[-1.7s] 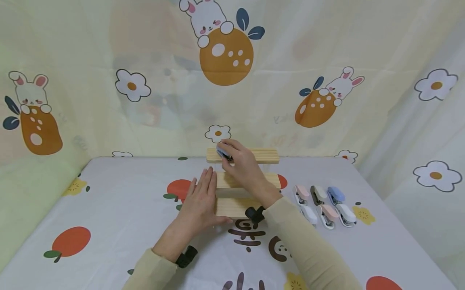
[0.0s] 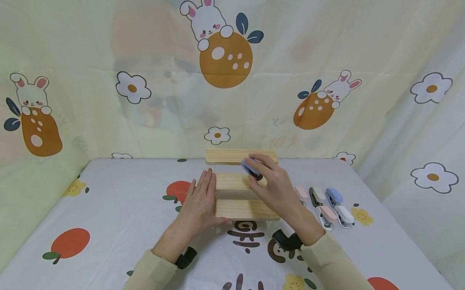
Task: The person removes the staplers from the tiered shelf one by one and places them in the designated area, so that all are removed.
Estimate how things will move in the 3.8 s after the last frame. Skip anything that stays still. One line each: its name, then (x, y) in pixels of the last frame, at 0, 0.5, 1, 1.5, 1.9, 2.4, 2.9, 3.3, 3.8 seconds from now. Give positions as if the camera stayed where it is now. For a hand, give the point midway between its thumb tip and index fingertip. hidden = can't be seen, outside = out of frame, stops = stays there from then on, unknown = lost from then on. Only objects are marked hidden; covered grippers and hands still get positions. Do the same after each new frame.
small blue stapler: (251, 169) (263, 178) (275, 188) (290, 196) (304, 200) (315, 209) (318, 222) (320, 233) (320, 241)
right hand: (254, 168) (266, 176) (277, 185) (291, 192) (304, 197) (312, 206) (316, 220) (316, 228) (316, 237)

